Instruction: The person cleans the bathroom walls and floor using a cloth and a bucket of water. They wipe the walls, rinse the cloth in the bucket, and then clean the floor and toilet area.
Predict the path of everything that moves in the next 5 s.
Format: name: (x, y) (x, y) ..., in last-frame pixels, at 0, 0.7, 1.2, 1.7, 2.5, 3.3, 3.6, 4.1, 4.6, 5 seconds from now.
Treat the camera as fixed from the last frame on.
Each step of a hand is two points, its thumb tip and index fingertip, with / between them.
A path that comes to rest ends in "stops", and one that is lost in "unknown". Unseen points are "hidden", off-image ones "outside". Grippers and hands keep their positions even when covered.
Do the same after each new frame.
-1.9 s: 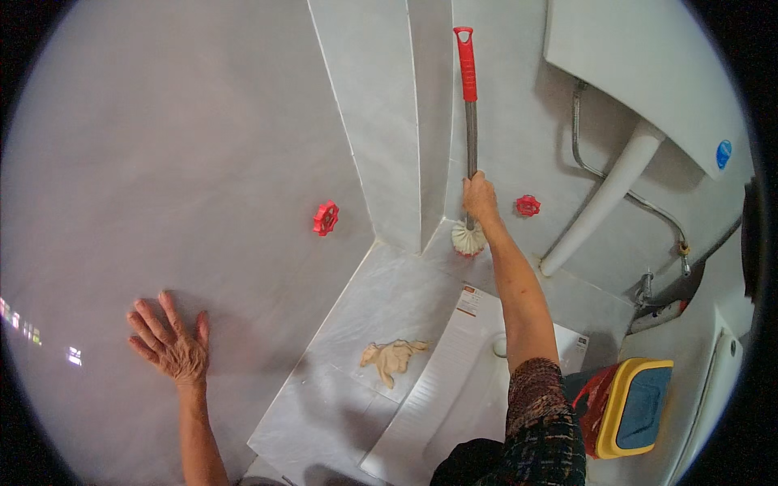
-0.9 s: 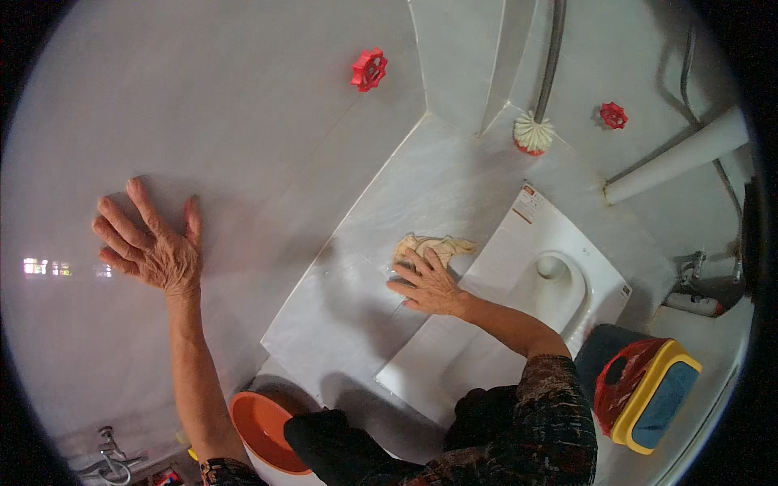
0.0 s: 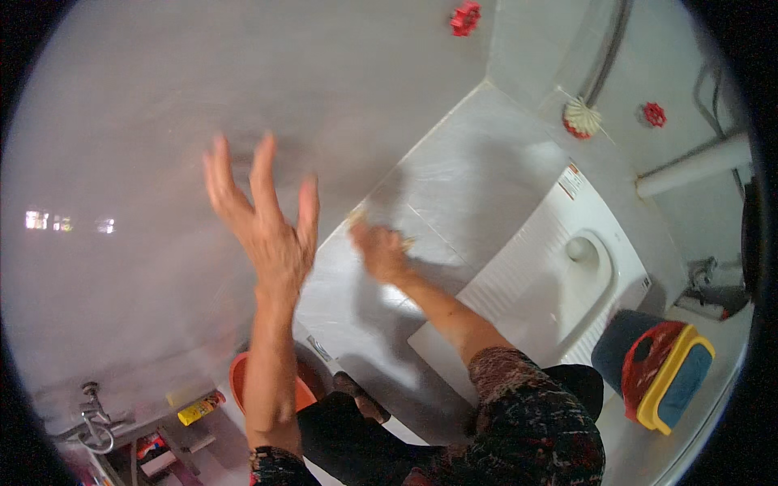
beige cleaning cloth: (371, 231) (534, 188) (388, 338) (426, 222) (385, 203) (328, 296) (354, 261) (409, 314) (539, 214) (496, 230)
left hand: (304, 188)/(271, 152) (379, 323)/(375, 306) (341, 319)/(336, 302) (276, 324)/(277, 311) (233, 322)/(240, 314) (240, 301)/(250, 294) (263, 288)/(271, 282) (297, 273)/(305, 270) (323, 308)/(328, 304) (322, 331)/(328, 326)
right hand: (366, 253)/(355, 234) (523, 208)/(531, 185) (396, 351)/(380, 342) (425, 239)/(426, 214) (387, 217)/(385, 201) (353, 299)/(343, 291) (371, 271)/(368, 258) (426, 328)/(412, 314) (535, 231)/(542, 208) (490, 248)/(495, 231)

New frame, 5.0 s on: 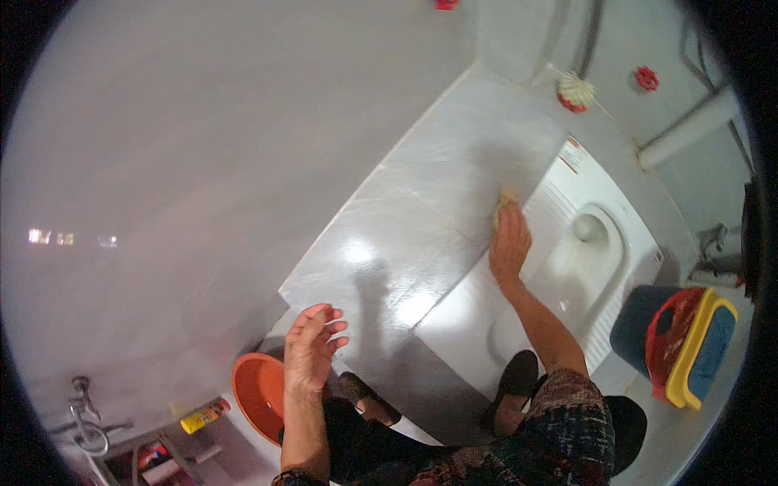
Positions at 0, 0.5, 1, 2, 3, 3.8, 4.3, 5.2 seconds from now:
beige cleaning cloth: (506, 207) (358, 245) (311, 163) (195, 234) (338, 140) (303, 301) (470, 261) (625, 410)
left hand: (322, 313)/(329, 309) (313, 321)/(321, 315) (306, 318)/(316, 312) (321, 305)/(331, 300) (312, 312)/(322, 309) (289, 319)/(298, 313) (305, 296)/(315, 291) (652, 308)/(634, 277)
right hand: (500, 229)/(504, 210) (368, 252)/(364, 247) (295, 182)/(310, 154) (217, 249)/(212, 249) (326, 167)/(326, 152) (319, 320)/(311, 308) (496, 283)/(470, 268) (632, 412)/(642, 398)

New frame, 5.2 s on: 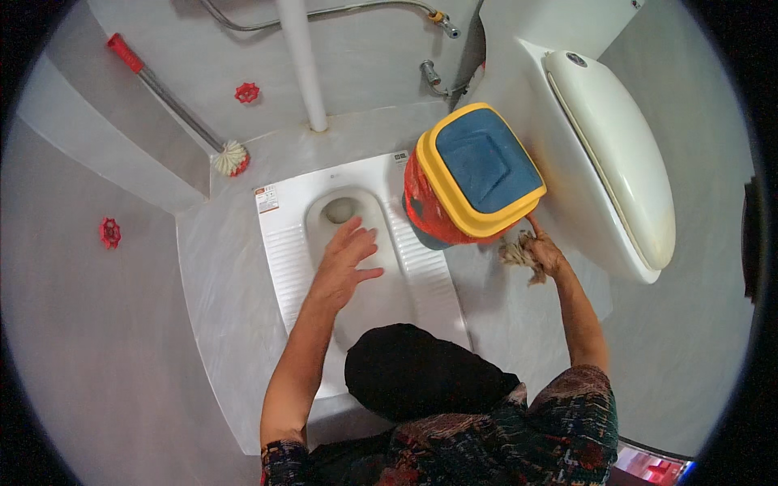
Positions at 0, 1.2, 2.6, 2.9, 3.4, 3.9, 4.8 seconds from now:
beige cleaning cloth: (520, 255) (351, 218) (445, 206) (426, 182) (298, 173) (387, 135) (423, 133)
blue trash bin with yellow-rimmed lid: (469, 180) (254, 195) (176, 248) stops
left hand: (371, 235)/(358, 224) (225, 240)/(222, 232) (306, 309)/(270, 298) (327, 296)/(285, 281) (330, 301)/(288, 286) (331, 304)/(289, 287) unknown
right hand: (527, 249)/(524, 231) (330, 201)/(322, 192) (441, 219)/(446, 200) (415, 205)/(420, 184) (318, 188)/(311, 174) (376, 149)/(375, 135) (422, 158)/(419, 144)

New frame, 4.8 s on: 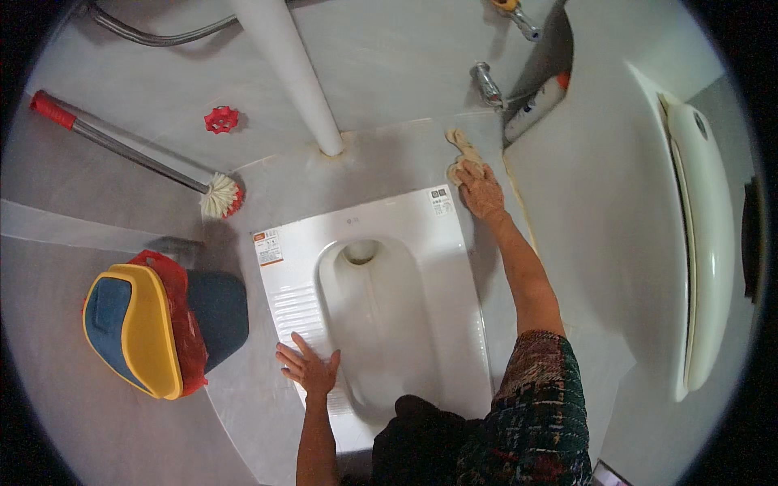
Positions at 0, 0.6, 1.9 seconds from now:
beige cleaning cloth: (463, 158) (497, 328) (430, 215)
right hand: (460, 190)/(457, 171) (504, 357)/(497, 350) (433, 245)/(425, 234)

